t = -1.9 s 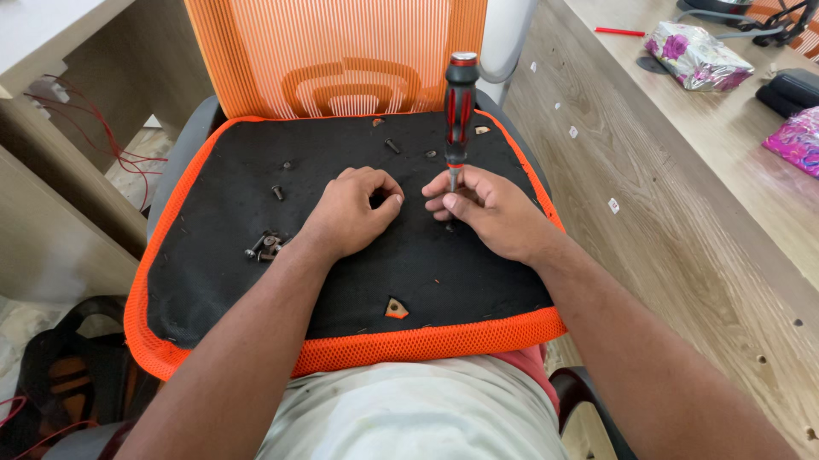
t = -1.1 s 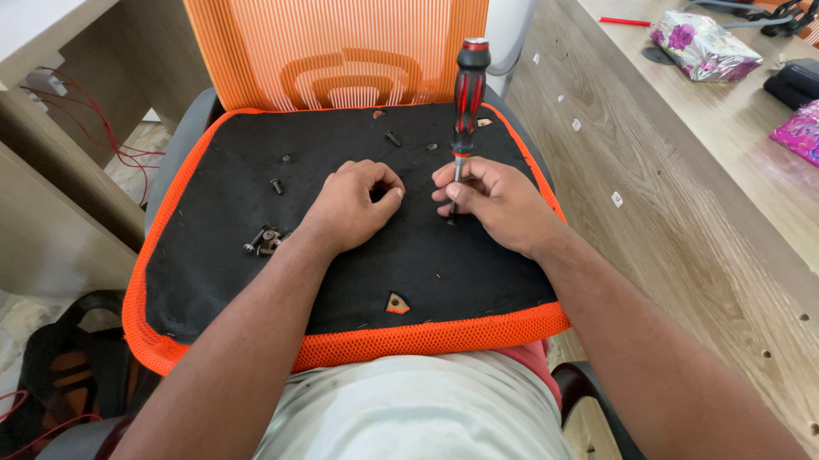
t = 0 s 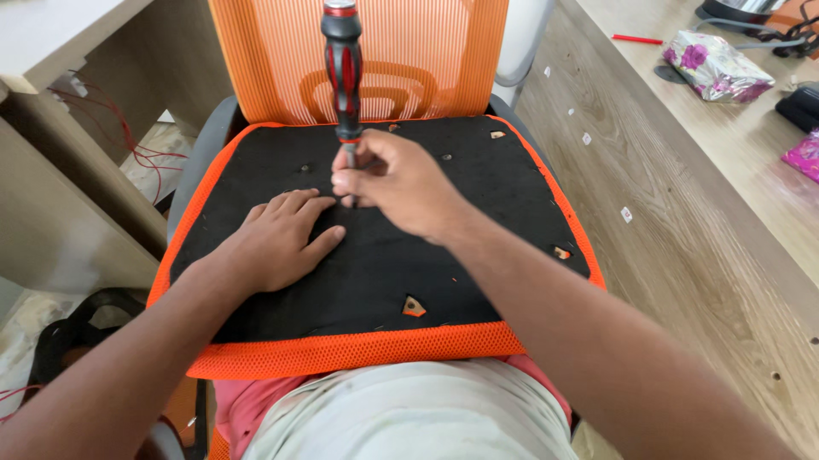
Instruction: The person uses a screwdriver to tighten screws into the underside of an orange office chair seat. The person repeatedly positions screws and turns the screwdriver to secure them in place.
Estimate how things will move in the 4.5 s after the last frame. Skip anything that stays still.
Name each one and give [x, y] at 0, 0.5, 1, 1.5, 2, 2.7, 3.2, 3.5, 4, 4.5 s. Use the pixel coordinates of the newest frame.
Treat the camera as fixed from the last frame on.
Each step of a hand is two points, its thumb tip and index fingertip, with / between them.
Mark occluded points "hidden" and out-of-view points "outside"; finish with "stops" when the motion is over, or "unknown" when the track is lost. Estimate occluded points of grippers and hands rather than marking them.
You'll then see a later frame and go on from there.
red and black screwdriver: [347, 109] [306, 157] [280, 132] [272, 161] [281, 152] [262, 162] [267, 159] [244, 158] [271, 160] [274, 157]
left hand: [339, 235]/[329, 200] [306, 246]/[302, 231] [291, 244]/[284, 229] [289, 240]/[277, 232] [296, 235]/[285, 229] [288, 221]/[285, 222] [284, 215]/[284, 212] [282, 212]/[282, 200] [286, 216]/[286, 215] [284, 222]/[284, 210]
right hand: [340, 178]/[341, 170] [302, 216]/[307, 212] [275, 191]/[278, 185] [275, 213]/[279, 207] [278, 198]/[279, 197] [273, 205]/[266, 196] [271, 205]/[264, 190] [270, 209]/[263, 185] [279, 200]/[265, 190] [281, 203]/[270, 194]

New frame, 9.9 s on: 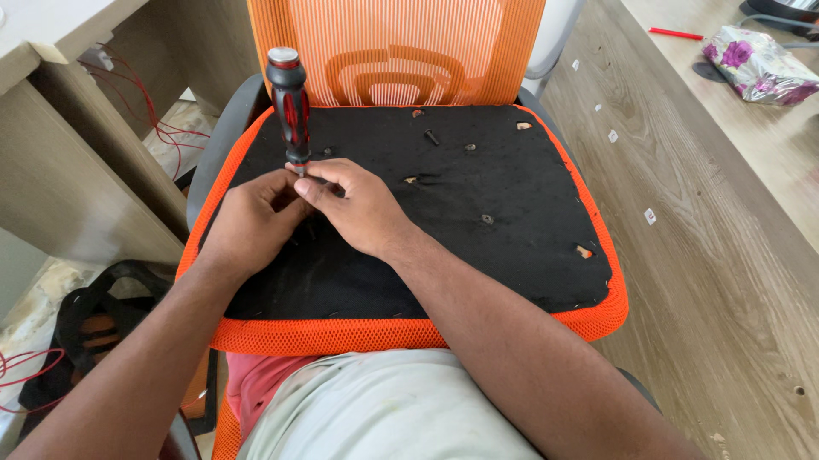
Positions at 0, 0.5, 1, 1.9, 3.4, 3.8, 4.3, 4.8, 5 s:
red and black screwdriver: [296, 137] [302, 133] [306, 132] [310, 132] [387, 118] [365, 118] stops
left hand: [309, 201]/[310, 187] [310, 198]/[316, 191] [310, 198]/[317, 194] [310, 194]/[315, 187] [316, 219]/[314, 214] [323, 209]/[291, 214] [320, 218]/[302, 217] [323, 232]/[306, 228] [320, 211]/[310, 209]
right hand: [301, 186]/[295, 168] [305, 178]/[291, 169] [308, 179]/[293, 165] [307, 176]/[295, 166] [375, 161]/[372, 165] [359, 165]/[360, 170] stops

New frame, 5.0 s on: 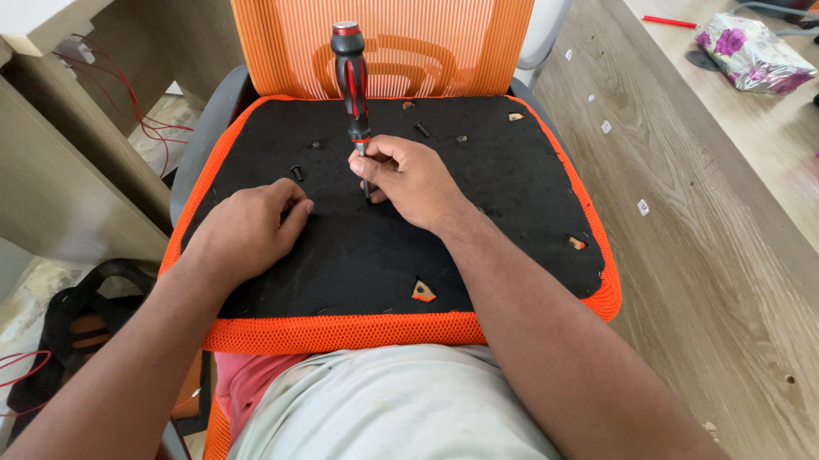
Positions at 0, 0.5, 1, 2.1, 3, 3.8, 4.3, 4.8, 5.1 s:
red and black screwdriver: [357, 115] [440, 75] [446, 81] [429, 99] [447, 111] [467, 113] [444, 119] stops
left hand: [311, 208]/[301, 206] [380, 216]/[368, 210] [445, 175]/[435, 159] [443, 169]/[437, 164] [437, 175]/[437, 168] [443, 178]/[431, 177] [440, 176]/[429, 176] [441, 174]/[438, 170] [441, 175]/[433, 170]
right hand: [355, 162]/[354, 166] [435, 119]/[429, 120] [442, 122]/[436, 113] [442, 136]/[435, 131] [448, 141]/[441, 134] [453, 137]/[442, 136] [437, 146]/[441, 144] stops

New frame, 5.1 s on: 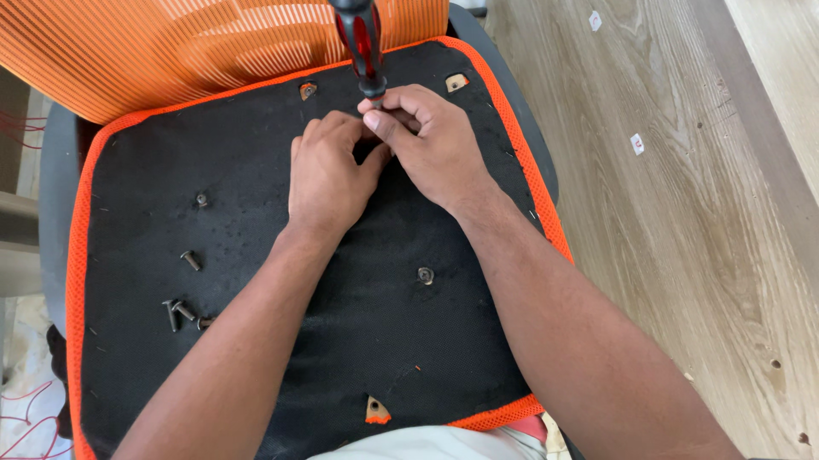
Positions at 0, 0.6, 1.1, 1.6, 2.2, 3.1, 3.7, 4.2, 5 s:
red and black screwdriver: [367, 66] [384, 67] [381, 59] [393, 59] [375, 64] [378, 59] [376, 57] [396, 55] [374, 68]
left hand: [387, 148]/[374, 140] [384, 134]/[384, 130] [387, 124]/[383, 123] [390, 171]/[352, 108] [388, 167]/[355, 109] [388, 167]/[355, 109] [387, 169]/[355, 111] [387, 165]/[373, 135] [386, 162]/[371, 136]
right hand: [374, 116]/[367, 108] [371, 112]/[358, 95] [375, 108]/[368, 94] [376, 112]/[379, 103] [373, 116]/[380, 109] [372, 114]/[367, 107] [381, 108]/[369, 99] [387, 102]/[379, 92] [377, 116]/[364, 102]

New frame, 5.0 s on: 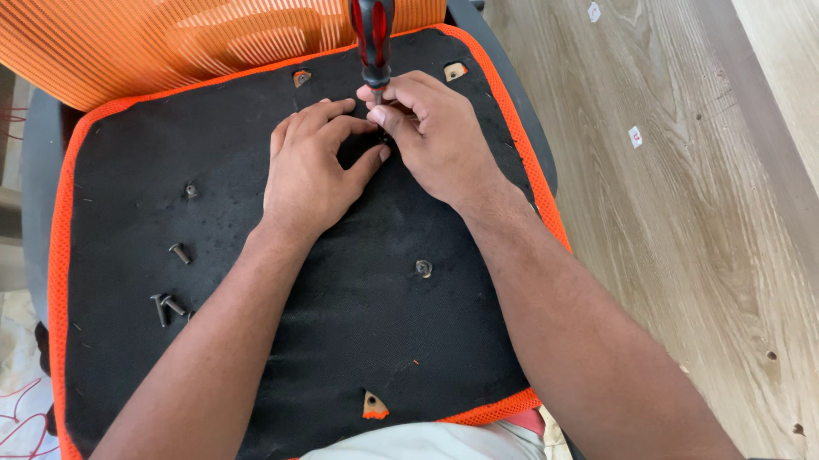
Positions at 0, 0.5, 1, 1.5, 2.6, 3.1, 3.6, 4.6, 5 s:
red and black screwdriver: [374, 56] [380, 56] [375, 57] [377, 58] [375, 62] [371, 59] [378, 53] [402, 42] [431, 38]
dark metal screw: hidden hidden hidden hidden hidden hidden hidden [344, 153] [343, 125]
left hand: [385, 154]/[370, 128] [386, 155]/[370, 128] [385, 155]/[371, 125] [386, 155]/[372, 126] [383, 151]/[373, 126] [382, 149]/[374, 126] [384, 150]/[371, 132] [360, 171]/[354, 144] [351, 180]/[354, 165]
right hand: [377, 106]/[364, 92] [380, 103]/[369, 91] [377, 108]/[365, 99] [380, 108]/[369, 97] [379, 108]/[368, 95] [377, 105]/[367, 90] [377, 105]/[369, 87] [395, 124]/[388, 113] [403, 134]/[396, 124]

